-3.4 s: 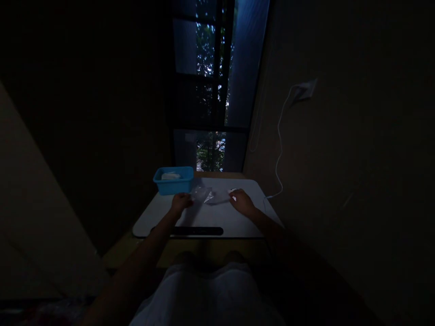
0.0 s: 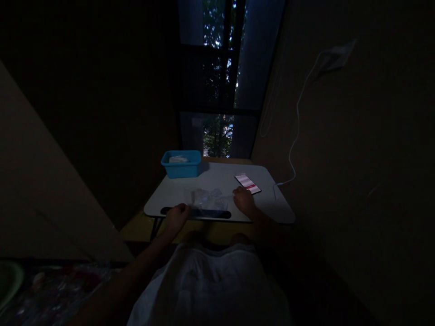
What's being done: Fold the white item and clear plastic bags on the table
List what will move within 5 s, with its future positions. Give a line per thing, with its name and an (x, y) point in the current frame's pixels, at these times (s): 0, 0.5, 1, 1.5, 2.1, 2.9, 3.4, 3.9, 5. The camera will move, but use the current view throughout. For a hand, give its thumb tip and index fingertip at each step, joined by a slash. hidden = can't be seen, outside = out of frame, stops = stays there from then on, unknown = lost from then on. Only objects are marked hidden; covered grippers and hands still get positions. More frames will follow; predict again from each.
clear plastic bag: (210, 201) (212, 202) (219, 200) stops
left hand: (189, 207)/(189, 213) (199, 207)/(197, 218) (207, 216)/(211, 210) (214, 223)/(216, 211) (220, 223)/(218, 213) (205, 206)/(197, 198) (216, 217)/(215, 207) (223, 219)/(218, 212) (222, 218)/(218, 211)
right hand: (237, 196)/(235, 195) (228, 208)/(229, 208) (237, 198)/(236, 197) (232, 202)/(231, 199) (228, 208)/(225, 203) (239, 207)/(238, 201) (239, 208)/(238, 204) (233, 209)/(231, 200) (236, 196)/(235, 187)

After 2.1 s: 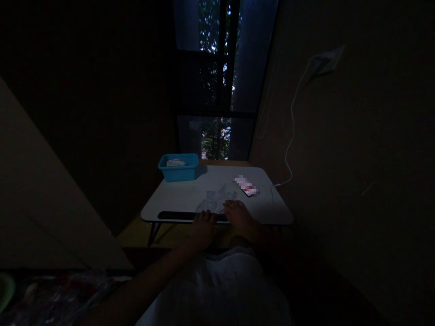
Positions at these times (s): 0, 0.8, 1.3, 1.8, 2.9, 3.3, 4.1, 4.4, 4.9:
left hand: (217, 226)/(215, 216) (203, 209)/(195, 201) (214, 221)/(213, 210) (221, 222)/(216, 215) (220, 221)/(216, 214) (221, 217)/(217, 211) (213, 202)/(209, 197) (216, 204)/(213, 201) (214, 203)/(215, 194)
right hand: (225, 210)/(222, 205) (237, 209)/(235, 204) (236, 210)/(235, 206) (230, 212)/(228, 203) (233, 198)/(232, 189) (229, 208)/(227, 202) stops

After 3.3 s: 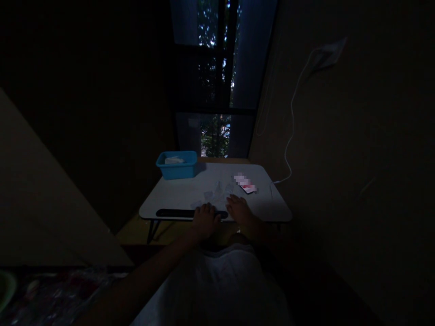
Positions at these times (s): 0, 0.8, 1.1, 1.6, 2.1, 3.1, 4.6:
left hand: (219, 215)/(215, 209) (211, 200)/(207, 194) (215, 202)/(212, 199) (212, 200)/(213, 192) (212, 191)/(212, 187) (212, 194)/(214, 193) (201, 208)/(201, 194)

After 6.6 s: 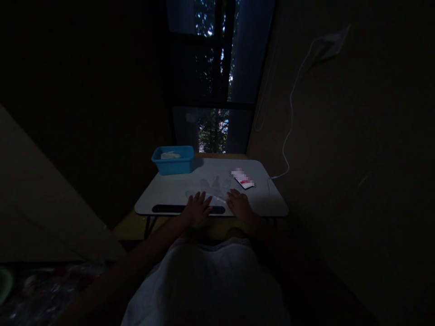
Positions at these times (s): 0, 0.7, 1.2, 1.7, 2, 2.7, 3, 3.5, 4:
left hand: (211, 209)/(211, 197) (195, 219)/(202, 214) (196, 209)/(199, 209) (191, 202)/(193, 202) (193, 190)/(194, 191) (196, 183)/(198, 184) (196, 184)/(197, 183) (195, 191)/(194, 185) (191, 192)/(194, 185)
right hand: (228, 200)/(226, 194) (230, 220)/(224, 214) (227, 207)/(224, 209) (228, 198)/(225, 199) (224, 186)/(222, 187) (223, 180)/(221, 177) (227, 188)/(226, 180) (223, 183)/(221, 177) (222, 183)/(221, 177)

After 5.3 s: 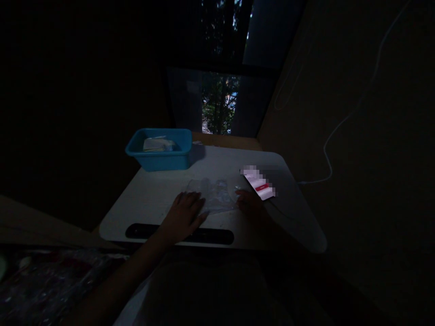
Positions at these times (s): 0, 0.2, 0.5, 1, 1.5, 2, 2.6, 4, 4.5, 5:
clear plastic bag: (215, 195) (215, 195) (215, 195) (212, 197) (212, 194) (215, 150) (215, 183) (211, 194) (212, 195) (215, 196)
left hand: (204, 216)/(205, 202) (202, 213)/(204, 200) (201, 212)/(203, 198) (196, 205)/(196, 192) (193, 203)/(193, 189) (194, 130)/(191, 120) (190, 199)/(195, 182) (185, 189)/(186, 181) (185, 184)/(185, 188) (197, 191)/(199, 190)
right hand: (238, 202)/(234, 194) (235, 202)/(230, 195) (231, 206)/(228, 199) (226, 186)/(222, 179) (226, 183)/(225, 184) (240, 136)/(235, 130) (238, 208)/(234, 211) unknown

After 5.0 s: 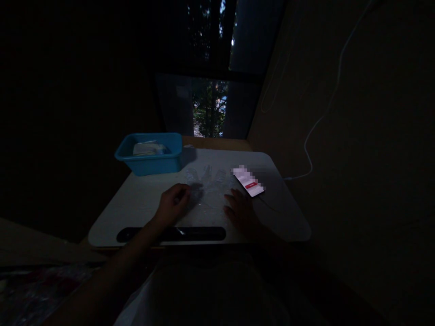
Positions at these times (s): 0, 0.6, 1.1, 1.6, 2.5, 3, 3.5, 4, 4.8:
left hand: (189, 192)/(191, 191) (183, 205)/(183, 199) (180, 204)/(181, 200) (180, 206)/(179, 207) (189, 211)/(194, 200) stops
right hand: (226, 208)/(225, 196) (209, 206)/(206, 195) (189, 202)/(186, 194) (188, 206)/(187, 193) (237, 192)/(235, 189) (231, 190)/(228, 186) (229, 177)/(225, 172) unknown

